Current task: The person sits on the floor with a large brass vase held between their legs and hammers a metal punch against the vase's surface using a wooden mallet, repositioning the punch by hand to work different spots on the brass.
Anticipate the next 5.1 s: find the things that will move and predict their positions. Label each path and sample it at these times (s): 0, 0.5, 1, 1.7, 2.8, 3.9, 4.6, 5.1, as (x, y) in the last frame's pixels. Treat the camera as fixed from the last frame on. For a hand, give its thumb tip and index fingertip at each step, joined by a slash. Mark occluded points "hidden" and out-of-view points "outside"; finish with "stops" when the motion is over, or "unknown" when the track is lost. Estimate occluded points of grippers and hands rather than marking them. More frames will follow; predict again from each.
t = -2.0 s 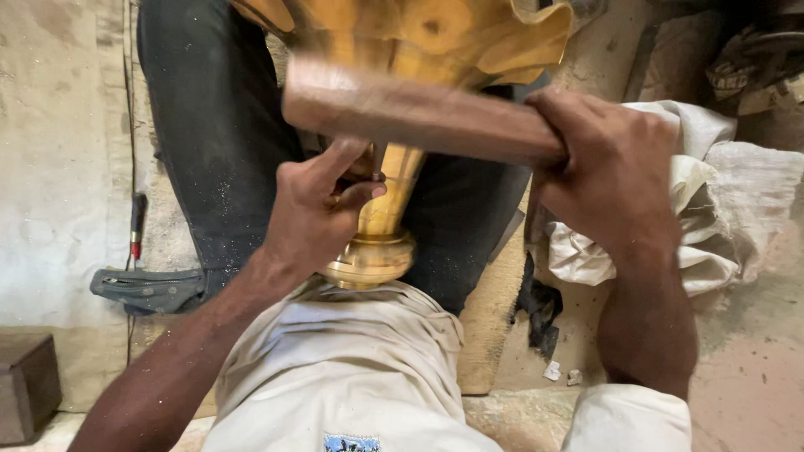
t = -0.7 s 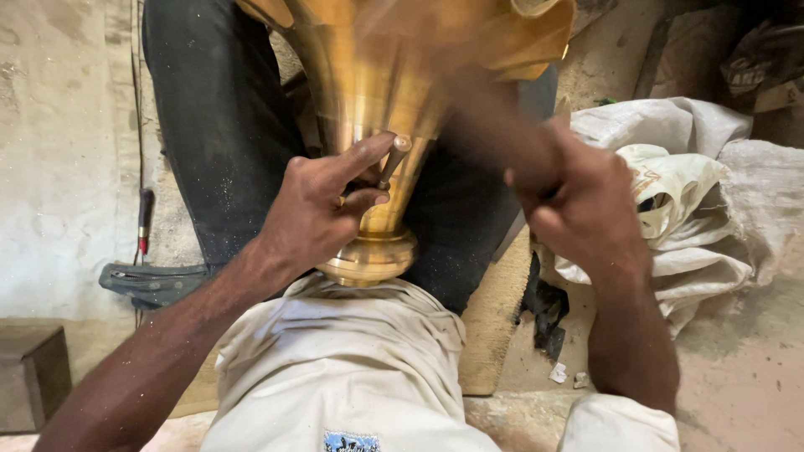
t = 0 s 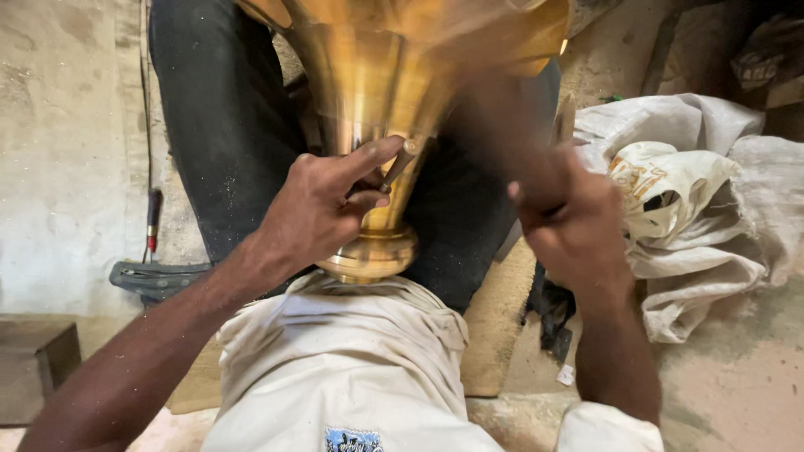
wooden mallet stick: (509, 132) (534, 181) (514, 200) (496, 153) (552, 115) (511, 169) (493, 144) (476, 140)
metal punch: (398, 164) (451, 179) (453, 186) (426, 162) (404, 161) (448, 168) (428, 161) (412, 163)
left hand: (383, 195)/(401, 141) (403, 183)/(474, 161) (414, 186)/(483, 172) (374, 178)/(430, 147) (381, 190)/(407, 148) (413, 174)/(470, 150) (380, 175)/(430, 142) (365, 175)/(429, 126)
right hand: (521, 189)/(535, 170) (494, 238)/(519, 234) (495, 237)/(521, 230) (519, 218)/(539, 188) (523, 200)/(548, 169) (524, 218)/(545, 192) (534, 208)/(547, 177) (538, 209)/(545, 177)

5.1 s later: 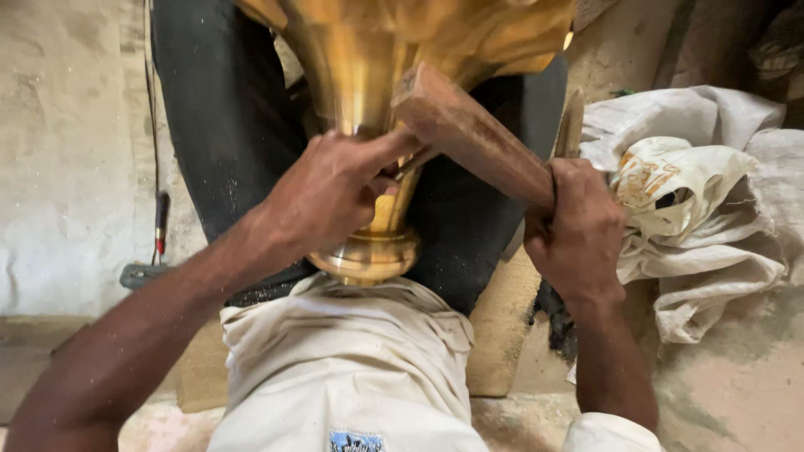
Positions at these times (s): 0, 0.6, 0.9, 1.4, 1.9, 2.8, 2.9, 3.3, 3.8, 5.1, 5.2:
wooden mallet stick: (480, 138) (503, 126) (462, 91) (415, 88) (438, 120) (524, 87) (457, 136) (516, 96) (563, 62) (458, 105) (447, 126)
metal punch: (415, 163) (344, 119) (344, 144) (358, 147) (375, 158) (392, 157) (391, 168) (359, 117) (381, 136) (378, 149) (378, 160)
left hand: (368, 177)/(431, 126) (371, 161)/(351, 129) (377, 165)/(332, 109) (381, 175)/(351, 124) (385, 179)/(368, 123) (381, 185)/(394, 135) (384, 188)/(395, 134) (379, 153)/(370, 109) (383, 167)/(383, 108) (381, 179)/(373, 127) (387, 177)/(376, 132)
right hand: (544, 208)/(551, 175) (555, 198)/(569, 160) (566, 128)/(570, 89) (553, 107)/(531, 53) (563, 137)/(560, 100) (538, 170)/(553, 124) (553, 175)/(551, 132) (558, 176)/(572, 135) (571, 123)/(579, 73) (538, 145)/(549, 98) (564, 139)/(563, 104)

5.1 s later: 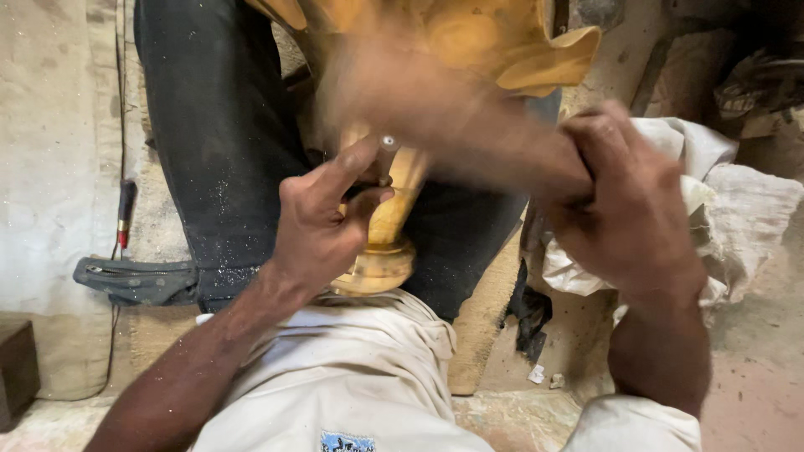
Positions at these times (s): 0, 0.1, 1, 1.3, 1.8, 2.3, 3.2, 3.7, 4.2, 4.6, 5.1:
wooden mallet stick: (471, 126) (452, 141) (523, 159) (595, 167) (514, 166) (509, 133) (485, 104) (467, 120) (623, 133) (535, 162) (480, 101)
metal punch: (384, 161) (383, 172) (429, 161) (445, 175) (439, 180) (399, 134) (385, 154) (393, 158) (438, 155) (404, 138) (396, 139)
left hand: (384, 190)/(383, 138) (390, 188)/(386, 144) (378, 186)/(437, 140) (393, 187)/(451, 160) (374, 190)/(446, 163) (393, 162)/(413, 113) (393, 181)/(381, 134) (394, 174)/(398, 135) (396, 175)/(449, 133) (375, 151)/(427, 124) (397, 163)/(395, 107)
right hand: (545, 173)/(563, 131) (564, 166)/(568, 133) (551, 217)/(564, 187) (511, 227)/(530, 229) (505, 234)/(533, 213) (556, 184)/(570, 153) (560, 154)/(579, 107) (577, 157)/(586, 122) (548, 198)/(592, 171) (522, 219)/(559, 206) (595, 134)/(595, 101)

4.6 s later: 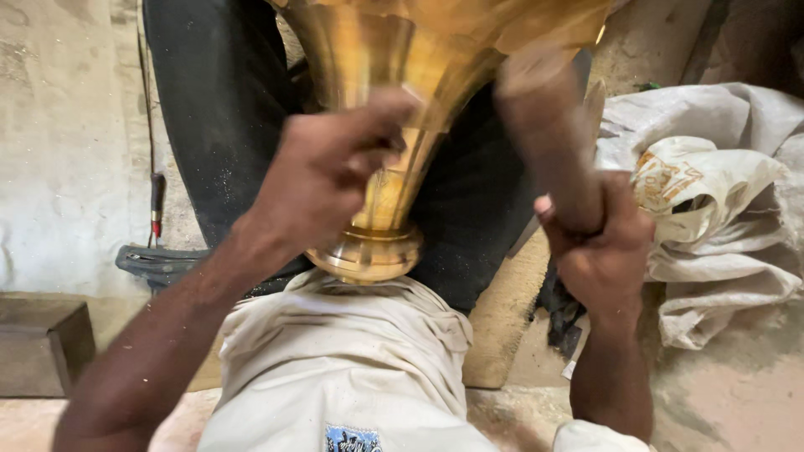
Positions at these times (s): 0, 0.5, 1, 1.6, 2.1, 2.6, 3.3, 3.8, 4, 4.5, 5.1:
wooden mallet stick: (555, 141) (482, 75) (518, 108) (524, 122) (540, 133) (438, 78) (547, 105) (542, 226) (539, 217) (674, 186) (531, 126)
metal punch: (401, 119) (391, 122) (392, 137) (428, 136) (356, 126) (371, 128) (407, 137) (449, 200) (446, 193) (444, 168) (417, 154)
left hand: (373, 136)/(421, 103) (397, 147)/(385, 86) (407, 150)/(403, 99) (403, 152)/(444, 104) (370, 151)/(364, 96) (385, 163)/(361, 98) (383, 162)/(412, 113) (387, 176)/(470, 189) (403, 186)/(482, 194) (400, 177)/(465, 146) (370, 173)/(423, 134)
right hand: (541, 204)/(584, 190) (616, 103)/(610, 64) (596, 133)/(607, 87) (565, 181)/(594, 165) (489, 198)/(527, 173) (560, 118)/(562, 69) (562, 174)/(588, 140) (533, 253)/(564, 234) (522, 244)/(557, 230) (565, 210)/(587, 208) (598, 160)/(611, 139)

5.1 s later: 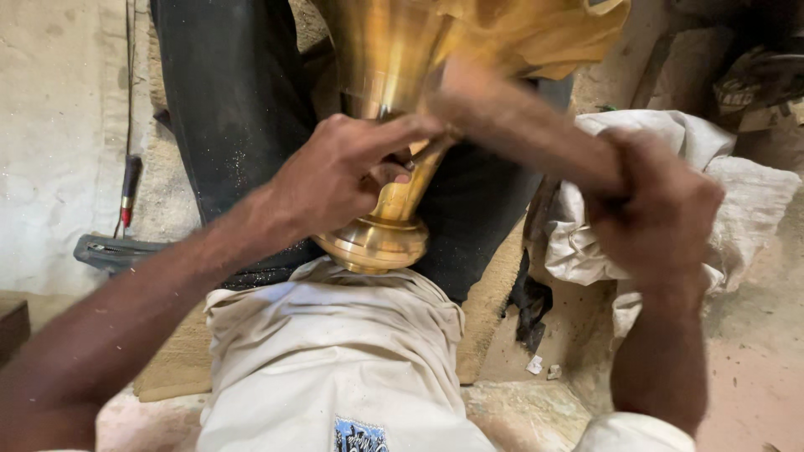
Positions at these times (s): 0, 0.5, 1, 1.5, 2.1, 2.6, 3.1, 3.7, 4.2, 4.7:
wooden mallet stick: (534, 129) (461, 92) (467, 103) (490, 137) (486, 153) (568, 166) (627, 153) (502, 126) (468, 159) (502, 151)
metal punch: (431, 148) (381, 142) (386, 143) (394, 166) (397, 166) (472, 149) (457, 152) (405, 148) (404, 156) (403, 163)
left hand: (381, 165)/(441, 129) (398, 171)/(377, 121) (398, 177)/(380, 129) (401, 181)/(392, 146) (401, 188)/(405, 138) (430, 173)/(482, 130) (407, 170)/(462, 137) (405, 168)/(401, 128) (381, 177)/(366, 155) (413, 170)/(399, 148)
right hand: (590, 163)/(605, 143) (580, 126)/(582, 100) (611, 130)/(602, 109) (604, 142)/(610, 136) (572, 202)/(581, 162) (510, 217)/(549, 203) (544, 212)/(582, 187) (596, 167)/(603, 127) (589, 201)/(596, 140) (607, 212)/(618, 154)

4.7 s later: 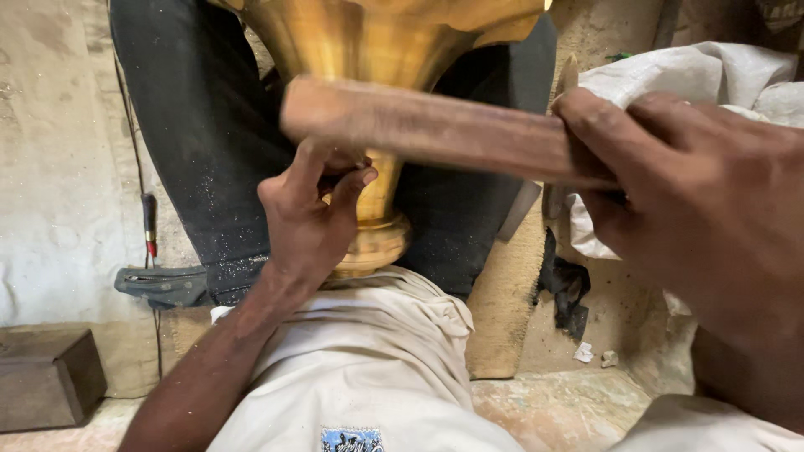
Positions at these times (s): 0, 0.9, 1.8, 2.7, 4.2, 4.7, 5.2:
wooden mallet stick: (452, 131) (511, 152) (456, 126) (540, 153) (642, 67) outside (575, 3)
metal punch: (359, 161) (423, 147) (355, 156) (402, 160) (233, 106) (217, 139) (349, 142)
large brass vase: (372, 65) (372, 65) (372, 65) (372, 65) (372, 65) (346, 62) (343, 72)
left hand: (374, 166)/(349, 148) (374, 171)/(419, 132) (367, 173)/(345, 121) (358, 185)/(406, 137) (296, 149)/(254, 96) (271, 125)/(197, 75) (366, 169)/(364, 112)
right hand: (586, 177)/(576, 110) (523, 224)/(556, 180) (553, 150)/(557, 110) (512, 207)/(538, 196) (543, 94)/(600, 53) outside (517, 99)/(571, 39)

